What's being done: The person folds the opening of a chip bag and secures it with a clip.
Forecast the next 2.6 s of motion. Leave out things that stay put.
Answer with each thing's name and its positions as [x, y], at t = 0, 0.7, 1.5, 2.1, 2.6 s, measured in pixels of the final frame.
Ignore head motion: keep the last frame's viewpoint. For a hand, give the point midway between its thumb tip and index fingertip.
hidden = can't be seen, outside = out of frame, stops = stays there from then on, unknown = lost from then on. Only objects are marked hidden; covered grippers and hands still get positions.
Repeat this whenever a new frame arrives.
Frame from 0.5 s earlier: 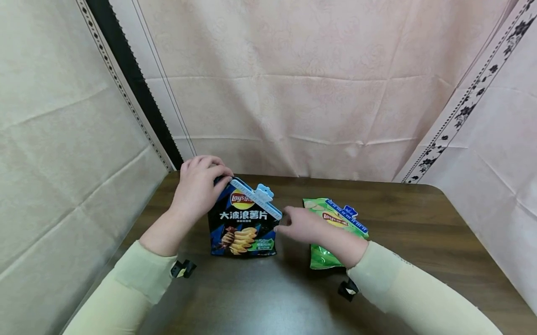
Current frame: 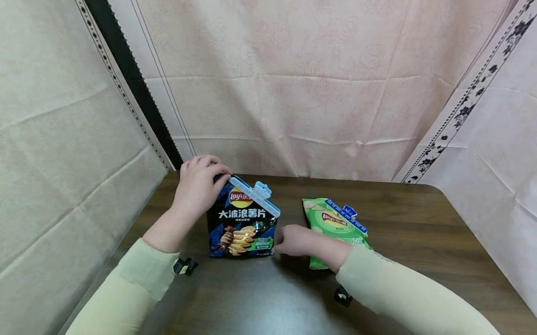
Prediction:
dark blue chip bag with light blue clip: [243, 221] [242, 222] [241, 226] [243, 233] [243, 237]
left hand: [228, 176] [227, 175] [230, 174] [239, 186] [239, 196]
right hand: [274, 250] [270, 253] [271, 260] [271, 268] [272, 269]

